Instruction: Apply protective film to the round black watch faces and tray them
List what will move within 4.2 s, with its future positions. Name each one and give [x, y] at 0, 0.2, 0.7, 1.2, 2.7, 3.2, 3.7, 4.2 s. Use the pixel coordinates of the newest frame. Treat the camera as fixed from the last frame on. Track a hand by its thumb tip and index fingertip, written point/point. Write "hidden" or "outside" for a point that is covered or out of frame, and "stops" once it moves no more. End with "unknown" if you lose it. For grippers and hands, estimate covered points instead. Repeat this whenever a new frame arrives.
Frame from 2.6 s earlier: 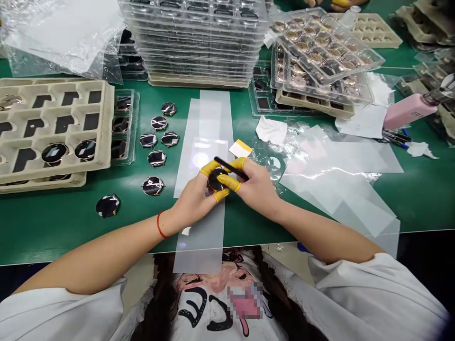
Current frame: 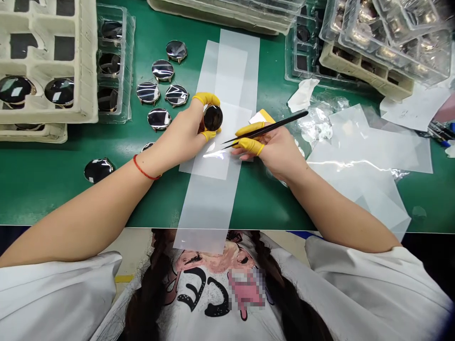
round black watch face: [213, 117] [211, 118] [211, 119] [210, 117] [209, 117] [209, 117] [208, 116] [235, 144]
black tweezers: [264, 129] [263, 130] [260, 129] [296, 124] [260, 123] [261, 122] [312, 117] [324, 122]
left hand: [216, 137]/[217, 108] [213, 138]/[217, 109] [217, 138]/[216, 111] [214, 135]/[215, 109] [212, 134]/[213, 107] [211, 133]/[214, 105] [213, 135]/[213, 105] [234, 160]/[243, 131]
right hand: [235, 137]/[237, 137] [230, 137]/[235, 135] [229, 134]/[233, 136] [246, 128]/[247, 133] [229, 133]/[234, 138] [228, 133]/[234, 134] [262, 124]/[263, 130] [287, 120]/[275, 141]

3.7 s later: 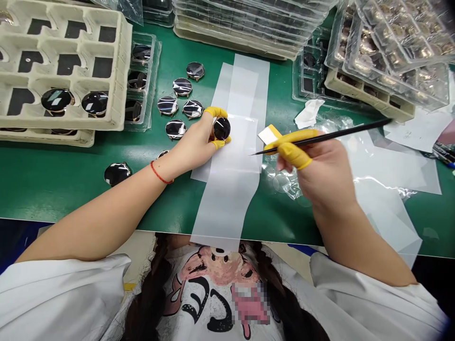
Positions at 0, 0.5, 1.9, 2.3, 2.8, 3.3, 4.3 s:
round black watch face: [221, 129] [247, 156] [245, 160] [247, 161] [244, 160] [245, 161] [247, 163]
black tweezers: [322, 137] [334, 142] [327, 140] [326, 140] [330, 142] [326, 141] [322, 140]
left hand: [224, 146]/[226, 119] [245, 171]/[256, 145] [242, 174]/[255, 148] [243, 176]/[257, 151] [242, 173]/[252, 147] [243, 175]/[253, 149] [246, 177]/[256, 150]
right hand: [275, 140]/[275, 145] [299, 139]/[285, 156] [293, 140]/[290, 157] [293, 139]/[288, 156] [297, 143]/[290, 157] [292, 141]/[288, 153] [288, 139]/[285, 152]

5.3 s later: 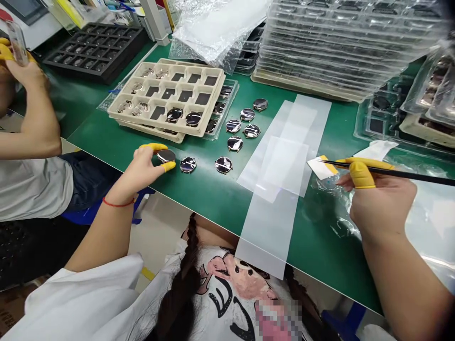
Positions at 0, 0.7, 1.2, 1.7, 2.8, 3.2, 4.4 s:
round black watch face: [166, 156] [203, 168] [206, 165] stops
round black watch face: hidden hidden hidden [173, 92] [290, 175] stops
black tweezers: [390, 171] [392, 174] [382, 173] [371, 169] [425, 140] [374, 152] [393, 151]
small white wiping cloth: [375, 151] [375, 151] [375, 151] [375, 151] [378, 151] [350, 148] [349, 151]
left hand: [173, 164]/[167, 152] [206, 177]/[206, 160] [150, 98]/[134, 97] [182, 107]/[183, 99] [297, 191]/[300, 164] [296, 188]/[294, 161] [302, 195]/[296, 169]
right hand: [350, 164]/[344, 166] [341, 169]/[339, 169] [340, 168]/[338, 167] [334, 180]/[331, 179] [381, 148]/[384, 153] [346, 160]/[346, 160] [356, 153]/[354, 150]

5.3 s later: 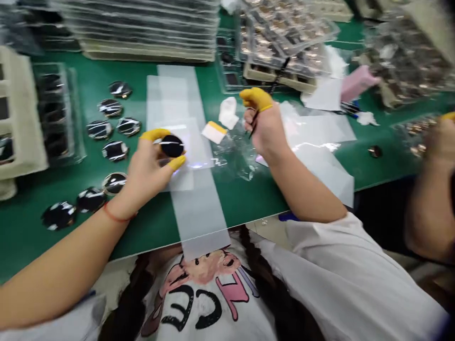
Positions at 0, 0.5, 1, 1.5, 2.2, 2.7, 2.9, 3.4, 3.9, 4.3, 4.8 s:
round black watch face: [171, 146] [169, 146] [186, 153] [189, 154] [192, 164] stops
black tweezers: [218, 133] [204, 155] [201, 159] [200, 161] [236, 127] stops
left hand: [185, 161]/[173, 137] [173, 160]/[172, 137] [185, 166]/[183, 145] [187, 166]/[184, 146] [195, 177]/[194, 153] stops

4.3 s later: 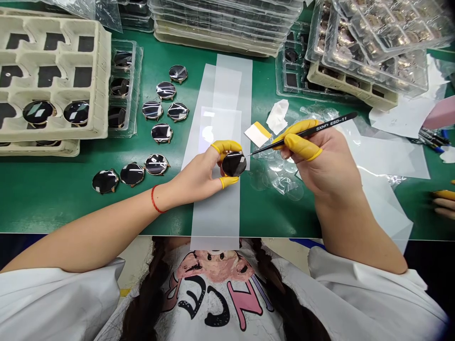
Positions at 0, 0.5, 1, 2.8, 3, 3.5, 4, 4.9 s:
round black watch face: [234, 164] [234, 164] [224, 177] [369, 192] [356, 189] [349, 182] [348, 182] [348, 187]
black tweezers: [304, 134] [302, 135] [313, 123] [268, 111] [265, 113] [266, 112] [267, 113] [260, 118]
left hand: [234, 178]/[239, 153] [234, 179]/[239, 154] [220, 192]/[227, 167] [348, 186]/[353, 180] [355, 185]/[356, 186] [346, 177]/[349, 155] [343, 188]/[353, 176] [338, 191]/[353, 184]
right hand: [278, 135]/[287, 151] [278, 139]/[286, 154] [286, 128]/[296, 123] [280, 129]/[270, 121] [274, 131]/[264, 123] [277, 131]/[265, 123] [278, 131]/[266, 123] [272, 133]/[261, 126]

